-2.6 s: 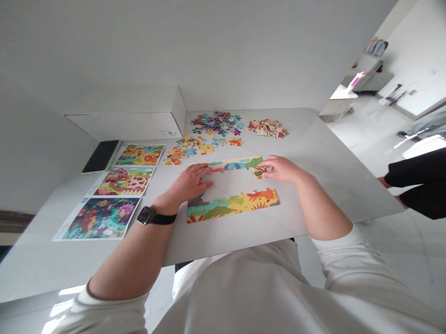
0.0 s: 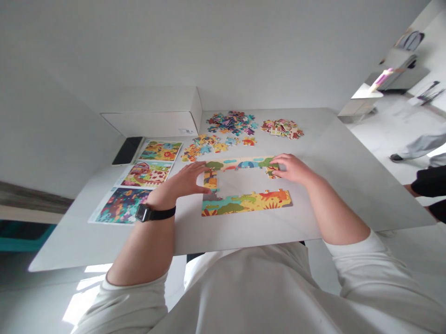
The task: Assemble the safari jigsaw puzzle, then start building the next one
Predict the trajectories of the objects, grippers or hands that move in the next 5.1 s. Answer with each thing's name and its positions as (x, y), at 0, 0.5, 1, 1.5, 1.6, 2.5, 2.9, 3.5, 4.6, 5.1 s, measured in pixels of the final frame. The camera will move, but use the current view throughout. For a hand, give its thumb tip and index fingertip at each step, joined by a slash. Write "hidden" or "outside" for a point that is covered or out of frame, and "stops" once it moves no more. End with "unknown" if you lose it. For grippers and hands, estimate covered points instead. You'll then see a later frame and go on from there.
orange lion mane edge puzzle piece: hidden hidden hidden hidden hidden (191, 157) (191, 157) (190, 162) (190, 166) (190, 166)
left hand: (213, 192)/(213, 169) (218, 204)/(222, 169) (218, 205)/(222, 171) (218, 206)/(221, 170) (218, 206)/(221, 171) (206, 171)/(204, 163) (195, 167)/(192, 160) (195, 168)/(190, 165) (186, 158)/(188, 150) (184, 155)/(192, 149)
right hand: (272, 172)/(268, 165) (275, 196)/(264, 168) (274, 197)/(261, 169) (273, 193)/(262, 169) (272, 186)/(262, 167) (273, 169)/(268, 164) stops

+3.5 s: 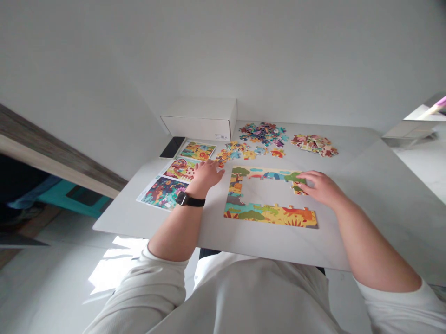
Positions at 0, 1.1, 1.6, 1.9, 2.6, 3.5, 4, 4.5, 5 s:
left hand: (224, 170)/(219, 167) (217, 160)/(220, 153) (215, 157)/(223, 153) (220, 160)/(230, 158) (226, 153)/(224, 152) (217, 150)/(215, 139) (217, 149)/(214, 140) (233, 149)/(233, 140) (242, 150)/(241, 147)

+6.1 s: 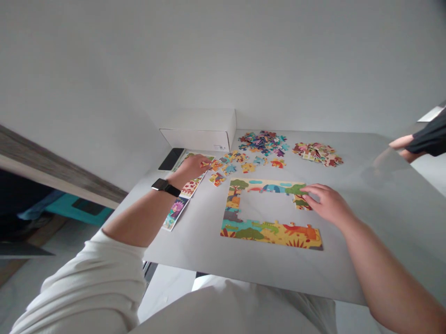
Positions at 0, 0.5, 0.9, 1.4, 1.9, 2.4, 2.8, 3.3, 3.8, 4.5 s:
orange lion mane edge puzzle piece: (217, 179) (216, 178) (218, 169) (303, 207) (308, 219) (307, 219) (306, 217) stops
orange and yellow animal puzzle piece: (207, 164) (217, 165) stops
left hand: (209, 166)/(210, 164) (221, 184)/(212, 178) (221, 179)/(218, 168) (303, 216)/(300, 199) (300, 232)/(303, 210) (299, 238)/(305, 224) (298, 238)/(304, 225) (298, 238)/(305, 226) (304, 243)/(308, 225) (300, 244)/(305, 223)
right hand: (304, 194)/(299, 192) (305, 194)/(300, 192) (312, 189)/(306, 186) (310, 195)/(309, 195) (304, 213)/(307, 207) (310, 213)/(306, 209) (311, 204)/(301, 199) (308, 204)/(299, 200) stops

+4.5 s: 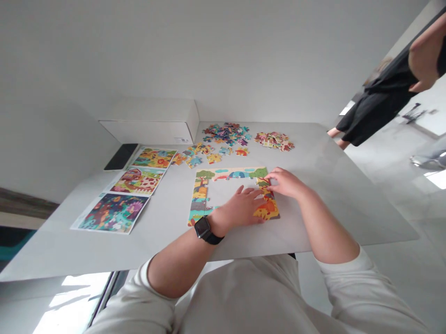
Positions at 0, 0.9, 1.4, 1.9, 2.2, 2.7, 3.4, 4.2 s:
left hand: (264, 219)/(267, 201) (206, 192)/(207, 180) (185, 171)/(181, 158) (194, 172)/(193, 162) (197, 175)/(196, 169) (195, 175)/(197, 172) (194, 169)/(197, 163) (194, 169)/(198, 164)
right hand: (268, 187)/(264, 181) (264, 187)/(261, 181) (264, 178)/(262, 175) (263, 178)/(261, 177) (263, 179)/(260, 177) (262, 179)/(259, 178) (263, 177)/(260, 175) (273, 168)/(270, 162)

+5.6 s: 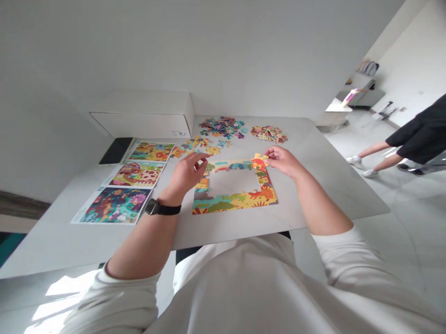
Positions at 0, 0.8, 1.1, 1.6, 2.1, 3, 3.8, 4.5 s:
lion face puzzle piece: (259, 162) (255, 188) stops
left hand: (206, 162)/(210, 158) (249, 193)/(255, 184) (247, 200)/(254, 190) (249, 201)/(255, 193) (250, 201)/(255, 193) (251, 201)/(256, 194) (252, 204)/(257, 192) (243, 182)/(249, 175)
right hand: (262, 162)/(264, 156) (259, 182)/(257, 179) stops

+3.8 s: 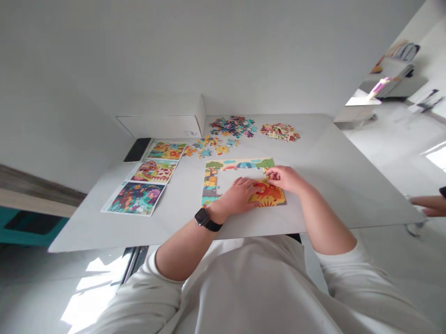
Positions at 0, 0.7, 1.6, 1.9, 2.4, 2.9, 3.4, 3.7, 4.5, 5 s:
orange and yellow animal puzzle piece: (190, 150) (190, 150) (190, 150) (190, 150) (190, 150) (189, 163) (191, 163) (191, 164) (199, 160) (225, 166)
left hand: (259, 204)/(264, 191) (249, 181)/(255, 174) (183, 161)/(184, 153) (184, 166)/(184, 159) (189, 163)/(190, 155) (189, 166)/(187, 159) (193, 167)/(185, 158) (193, 169)/(184, 155) (199, 167)/(193, 147) (221, 174)/(224, 158)
right hand: (268, 182)/(265, 178) (266, 181)/(264, 179) (273, 167)/(270, 166) (273, 168)/(270, 167) (271, 169)/(269, 169) (271, 170)/(269, 170) (271, 170)/(268, 170) (271, 170)/(268, 170) (271, 170)/(268, 171) (238, 169)/(237, 161)

